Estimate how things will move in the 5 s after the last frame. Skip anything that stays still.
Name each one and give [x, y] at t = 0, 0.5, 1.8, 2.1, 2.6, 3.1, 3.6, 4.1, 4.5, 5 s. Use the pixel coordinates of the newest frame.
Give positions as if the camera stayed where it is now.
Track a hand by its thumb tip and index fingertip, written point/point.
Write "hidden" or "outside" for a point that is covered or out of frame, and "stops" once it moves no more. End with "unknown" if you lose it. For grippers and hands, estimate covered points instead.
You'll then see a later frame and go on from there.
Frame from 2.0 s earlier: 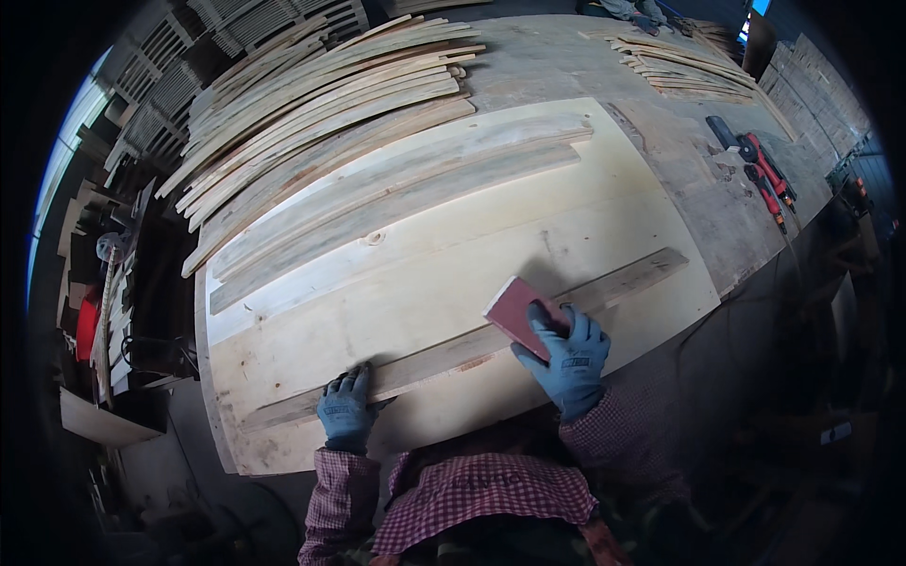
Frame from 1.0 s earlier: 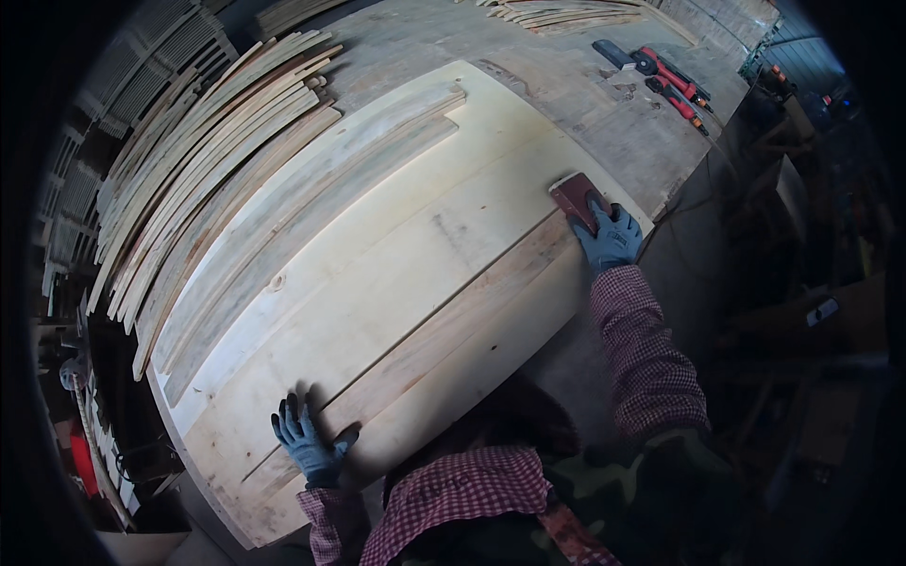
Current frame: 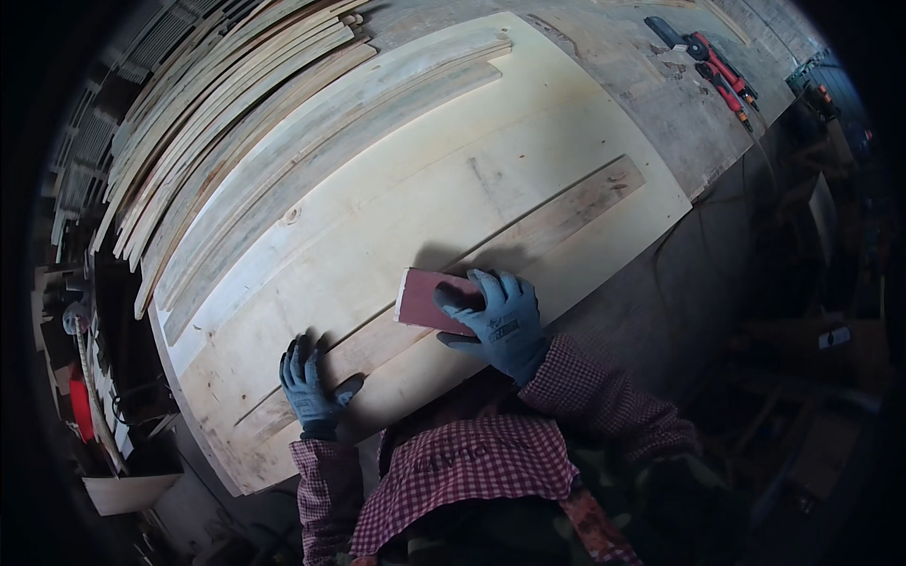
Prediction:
red sanding block: [437, 301] [504, 275] [637, 153] [643, 167] [582, 178] [553, 198] [654, 160] [647, 177] [458, 308] [627, 178]
pinkish-tan wooden slat: [442, 294] [424, 314] [468, 283] [468, 279] [458, 280] [455, 299] [469, 303] [472, 302] [480, 277] [448, 299]
left hand: [358, 374]/[318, 339] [367, 376]/[323, 339] [367, 374]/[324, 331] [369, 374]/[330, 334] [366, 372]/[330, 340] [358, 367]/[328, 350] [360, 372]/[331, 348] [356, 380]/[339, 347] [352, 379]/[332, 350] [361, 366]/[331, 340]
right hand: [445, 337]/[440, 297] [523, 299]/[503, 256] [624, 162]/[658, 153] [644, 172]/[654, 168] [570, 207]/[595, 172] [537, 231]/[568, 187] [643, 175]/[674, 158] [644, 194]/[668, 173] [461, 354]/[464, 289] [611, 196]/[647, 171]

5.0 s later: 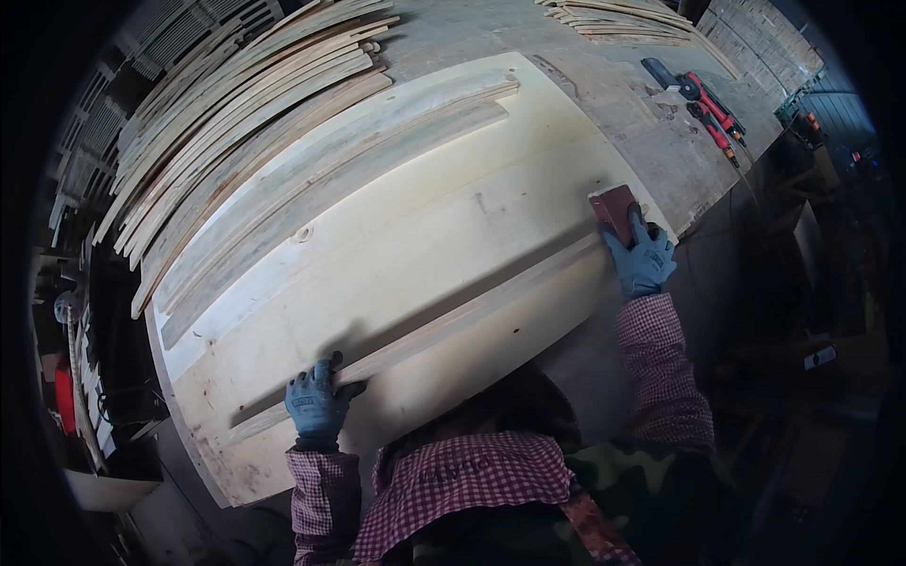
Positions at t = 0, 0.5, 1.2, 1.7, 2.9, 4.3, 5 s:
red sanding block: [616, 214] [624, 234] [603, 184] [435, 281] [371, 336] [320, 374] [621, 156]
pinkish-tan wooden slat: [446, 325] [428, 331] [406, 337] [409, 311] [424, 313] [417, 301] [441, 305]
left hand: [361, 385]/[333, 359] [310, 418]/[286, 397] [307, 434]/[268, 402] [344, 381]/[310, 364] [298, 416]/[281, 410] [308, 400]/[252, 382] [307, 409]/[286, 403]
right hand: [601, 231]/[634, 207] [615, 252]/[640, 230] [591, 201]/[619, 177] [441, 322]/[442, 260] [400, 362]/[365, 322] [350, 404]/[312, 361] [618, 174]/[638, 150]

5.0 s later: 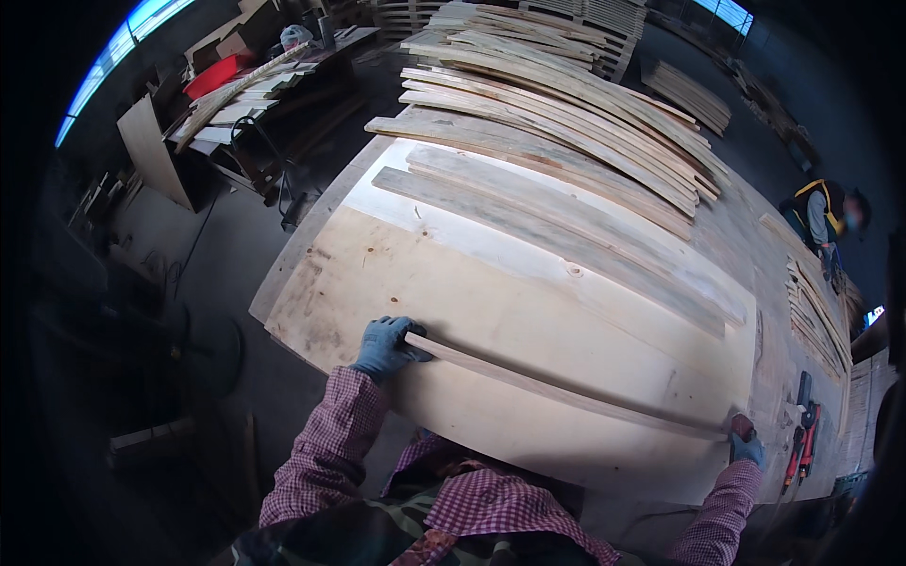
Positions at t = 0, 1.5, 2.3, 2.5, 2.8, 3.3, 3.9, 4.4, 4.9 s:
red sanding block: [742, 427] [680, 437] [680, 438] [680, 438] [680, 438] [680, 435] [678, 438] [700, 436] [743, 400]
pinkish-tan wooden slat: [587, 405] [606, 267] [611, 271] [619, 272] [621, 273] [613, 271] [624, 280] [606, 278] [564, 255]
pale grey wooden slat: [590, 224] [590, 224] [590, 224] [590, 224] [590, 224] [608, 240] [623, 253] [619, 253] [573, 215]
left hand: [427, 354]/[418, 332] [518, 257]/[535, 218] [528, 255]/[552, 230] [545, 261]/[567, 235] [544, 259]/[560, 226] [555, 229]/[555, 177] [575, 244]/[576, 210] [520, 216]/[510, 180] [389, 199]/[366, 187]
right hand: [731, 436]/[752, 433] [663, 444]/[695, 446] [662, 445]/[694, 447] [663, 445]/[693, 447] [662, 444]/[694, 446] [662, 443]/[695, 444] [661, 448]/[693, 450] [697, 443]/[703, 447] [751, 384]/[748, 382]

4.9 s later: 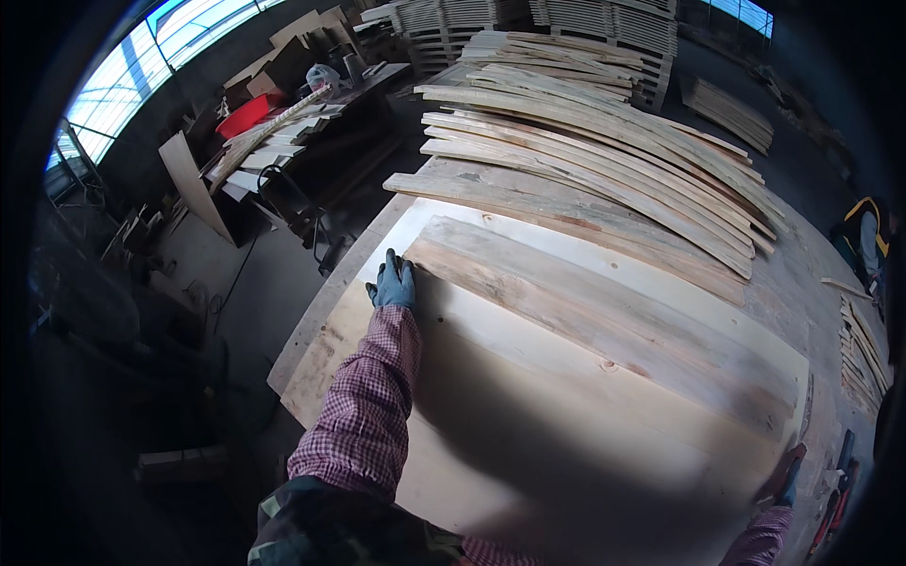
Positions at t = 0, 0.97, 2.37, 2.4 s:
red sanding block: [783, 473] [758, 479] [657, 390] [648, 370]
pinkish-tan wooden slat: [602, 331] [601, 327] [586, 341] [585, 342]
left hand: [411, 264]/[388, 250] [430, 265]/[413, 242] [537, 363]/[530, 315] [538, 364]/[531, 316]
right hand: [793, 456]/[791, 451] [752, 483]/[767, 479] [651, 423]/[671, 378] [646, 401]/[665, 352]

